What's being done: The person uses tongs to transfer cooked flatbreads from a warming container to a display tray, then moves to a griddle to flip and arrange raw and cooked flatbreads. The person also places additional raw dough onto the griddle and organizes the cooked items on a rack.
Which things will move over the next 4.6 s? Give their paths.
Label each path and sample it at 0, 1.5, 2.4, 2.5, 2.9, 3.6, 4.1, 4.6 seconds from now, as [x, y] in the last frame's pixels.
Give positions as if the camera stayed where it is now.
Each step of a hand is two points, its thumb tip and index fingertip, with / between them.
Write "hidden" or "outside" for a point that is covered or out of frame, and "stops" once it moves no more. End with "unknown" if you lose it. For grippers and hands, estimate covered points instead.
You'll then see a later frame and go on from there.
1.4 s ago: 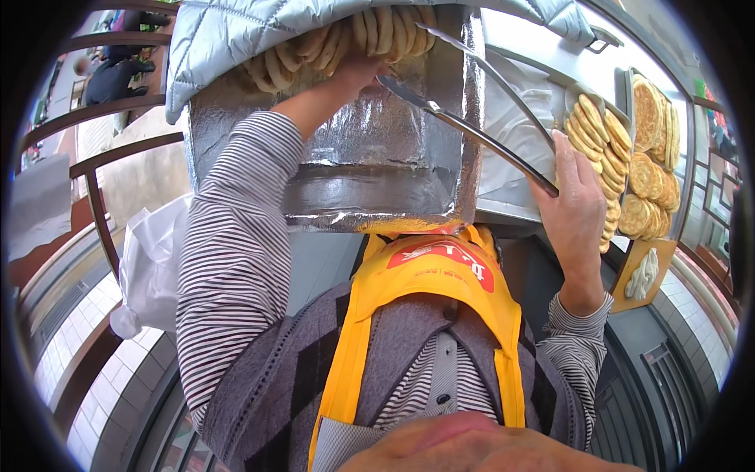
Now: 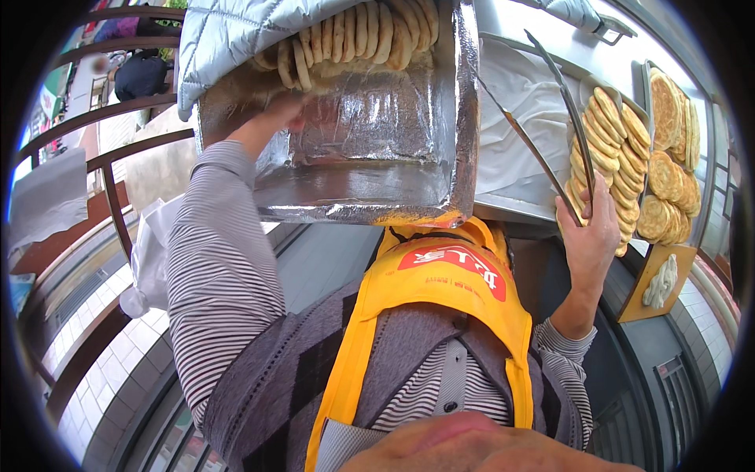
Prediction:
metal tongs with red handle: [557, 142] [623, 237] [620, 262] [629, 262] [636, 262] [633, 270] [611, 255] [617, 233]
left hand: [314, 95]/[307, 99] [554, 222]/[553, 190] [554, 217]/[584, 214] [551, 226]/[582, 217] [601, 237]/[621, 232] [595, 125]/[594, 97] [550, 222]/[575, 197] [566, 204]/[583, 178]
right hand: [563, 201]/[596, 170] [613, 272]/[633, 263] [623, 287]/[639, 268] [629, 287]/[647, 270] [625, 288]/[643, 281] [621, 299]/[639, 291] [615, 281]/[632, 253] [624, 246]/[632, 228]

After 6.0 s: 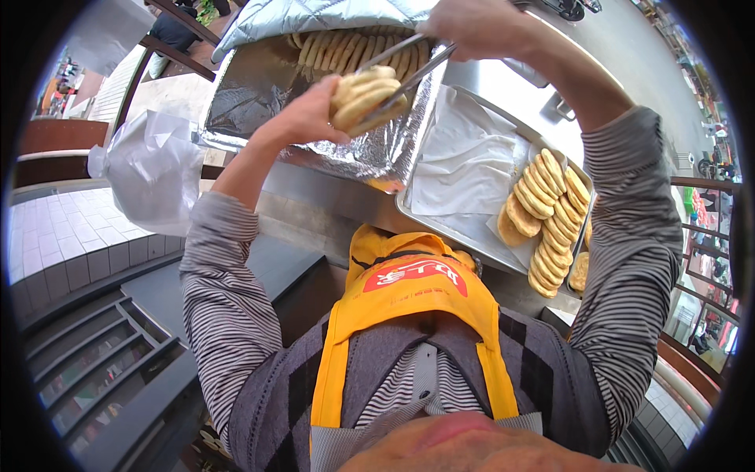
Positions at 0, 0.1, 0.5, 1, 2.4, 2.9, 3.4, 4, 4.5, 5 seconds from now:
metal tongs with red handle: [415, 61] [391, 62] [420, 55] [503, 143] [518, 212] [519, 208] [525, 202] [550, 227] [563, 253] [550, 260]
stack of round flatbreads: [368, 100] [369, 111] [390, 97] stops
row of round flatbreads: [321, 50] [321, 50] [321, 50] [321, 59] [361, 59] [342, 61] [327, 57] [325, 54] stops
left hand: [346, 139]/[347, 82] [346, 149]/[345, 96] [380, 131]/[374, 116] [318, 67]/[313, 69] [345, 77]/[366, 46] [320, 71]/[338, 41] [356, 99]/[386, 78] [331, 110]/[355, 83] [493, 228]/[480, 209] [506, 204]/[497, 202]
right hand: [452, 46]/[439, 33] [416, 55]/[406, 49] [449, 54]/[451, 50] [567, 192]/[562, 145] [531, 262]/[551, 231] [529, 256]/[550, 229] [528, 248]/[549, 222] [547, 273]/[571, 257] [556, 294]/[580, 280] [556, 292]/[574, 272]

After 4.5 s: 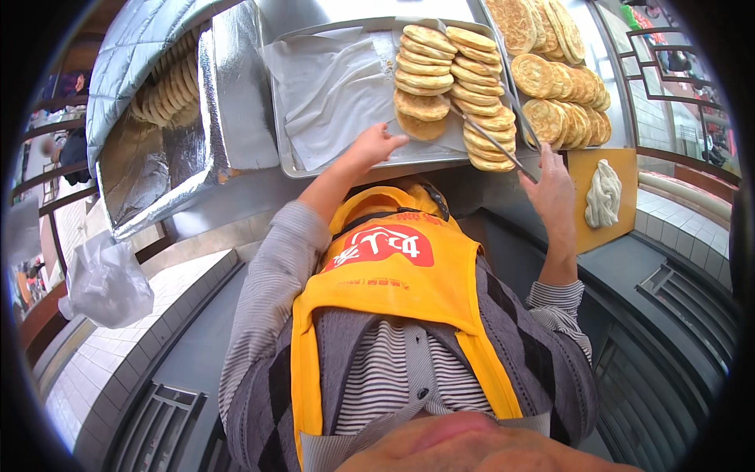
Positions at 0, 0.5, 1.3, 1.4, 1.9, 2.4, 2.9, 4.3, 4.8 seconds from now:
metal tongs with red handle: [504, 122] [494, 138] [485, 118] [494, 129] [506, 114] [517, 82] [468, 97] [541, 157] [509, 78]
stack of round flatbreads: [422, 94] [431, 93] [439, 105] [434, 123] [449, 112] [214, 117] [199, 117] hidden [184, 121]
stack of round flatbreads: [427, 50] [427, 50] [427, 50] [427, 50] [427, 50] [427, 50] [427, 50] [442, 49] [344, 39]
left hand: [404, 139]/[388, 127] [416, 106]/[410, 110] [422, 121]/[423, 92] [420, 135]/[417, 103] [443, 122]/[446, 90] [218, 133]/[216, 85] [210, 104]/[194, 103] [422, 55]/[439, 35] [328, 36]/[344, 20]
right hand: [523, 174]/[544, 144] [526, 173]/[533, 137] [536, 145]/[532, 118] [536, 147]/[530, 118] [551, 134]/[543, 101] [552, 143]/[560, 103] [502, 161]/[512, 117] [549, 204]/[570, 178] [524, 136]/[538, 109]

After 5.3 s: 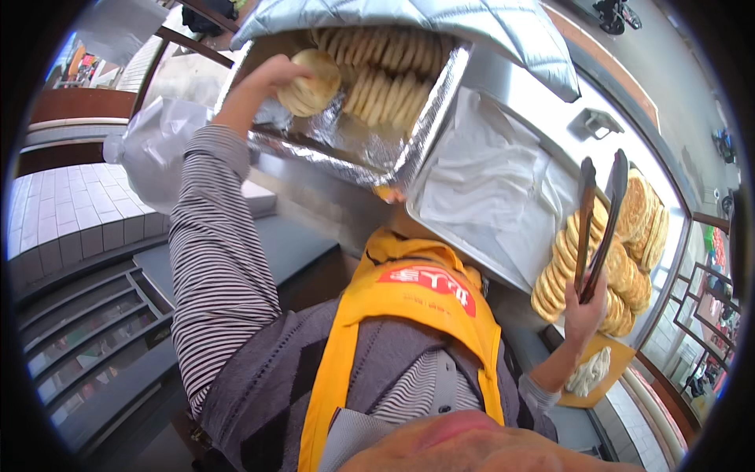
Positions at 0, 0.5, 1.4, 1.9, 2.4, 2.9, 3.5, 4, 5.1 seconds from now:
metal tongs with red handle: [597, 230] [576, 257] [590, 250] [588, 67] [619, 94] [611, 88] [611, 97] [643, 114] [592, 122]
silver quilted cover: [413, 17] [413, 17] outside outside [405, 18] [430, 38] [425, 39] [415, 19] [383, 67]
stack of round flatbreads: [309, 83] [325, 80] [328, 81] [328, 81] [328, 81] [328, 81] [328, 81] [328, 81] hidden
left hand: [314, 72]/[300, 73] [331, 78]/[319, 63] outside/[251, 1] outside/[261, 12] [229, 16]/[220, 17] outside outside outside [190, 94]/[188, 87]
right hand: [570, 283]/[593, 268] [556, 302]/[574, 297] [563, 268]/[566, 265] [583, 76]/[579, 84] [582, 107]/[583, 91] [573, 109]/[575, 93] [576, 110]/[574, 106] [592, 108]/[592, 99] [555, 141]/[552, 144]

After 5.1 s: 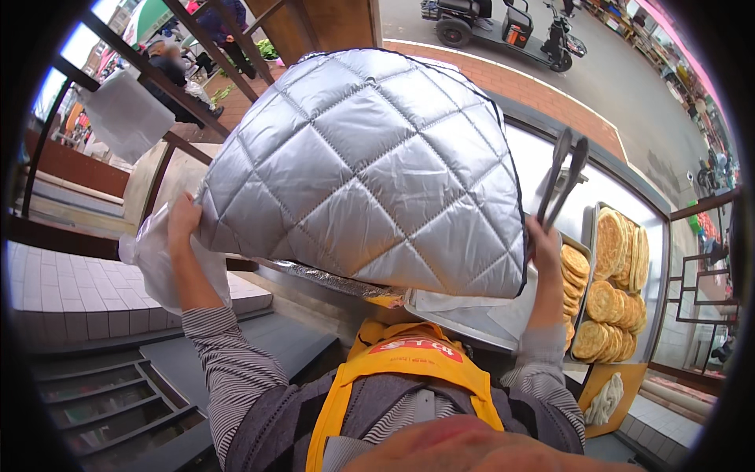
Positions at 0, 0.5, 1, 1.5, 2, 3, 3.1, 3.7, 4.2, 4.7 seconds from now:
metal tongs with red handle: [558, 189] [550, 133] [564, 139] [574, 131] [454, 29] [365, 41] [365, 38] [387, 22] [407, 21] [535, 111]
silver quilted cover: [366, 177] [383, 180] [393, 189] [404, 160] [394, 159] [365, 182] [364, 182] [372, 159] [353, 163] [364, 148]
left hand: [193, 205]/[190, 196] [273, 74]/[273, 67] [305, 70]/[312, 65] [329, 42]/[325, 28] [359, 52]/[352, 42] [335, 77]/[335, 73] [335, 76]/[334, 74] [325, 107]/[332, 109] [223, 177]/[213, 159] [219, 192]/[224, 202]
right hand: [528, 219]/[526, 222] [521, 141]/[515, 145] [532, 150]/[529, 152] [546, 135]/[539, 138] [457, 45]/[469, 45] [385, 62]/[391, 54] [376, 63]/[385, 58] [392, 33]/[393, 34] [420, 41]/[428, 42] [498, 155]/[499, 151]

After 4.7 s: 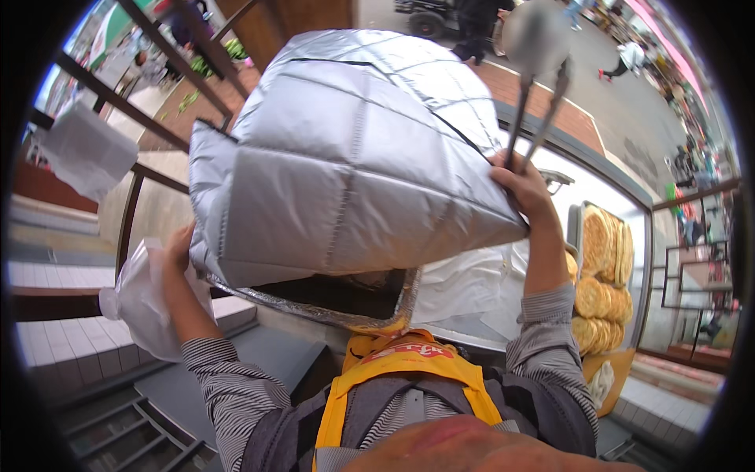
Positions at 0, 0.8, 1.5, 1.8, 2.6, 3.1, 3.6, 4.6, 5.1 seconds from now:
metal tongs with red handle: [531, 124] [588, 263] [576, 331] [589, 334] [580, 376] outside outside [572, 315] [565, 396]
silver quilted cover: [348, 165] [378, 176] [408, 200] stops
left hand: [194, 218]/[199, 227] [174, 208]/[175, 215] [397, 371]/[415, 351] [466, 348]/[468, 335] [400, 379]/[395, 373] [402, 442]/[403, 441] [454, 445]/[455, 444] [394, 465]/[393, 463] [409, 468]/[407, 465]
right hand: [493, 170]/[492, 165] [519, 255]/[525, 259] [558, 349]/[565, 354] [569, 348]/[575, 350] [555, 348]/[562, 337] [435, 397]/[434, 384] [388, 445]/[368, 434] [569, 283]/[580, 277] [398, 424]/[393, 418]

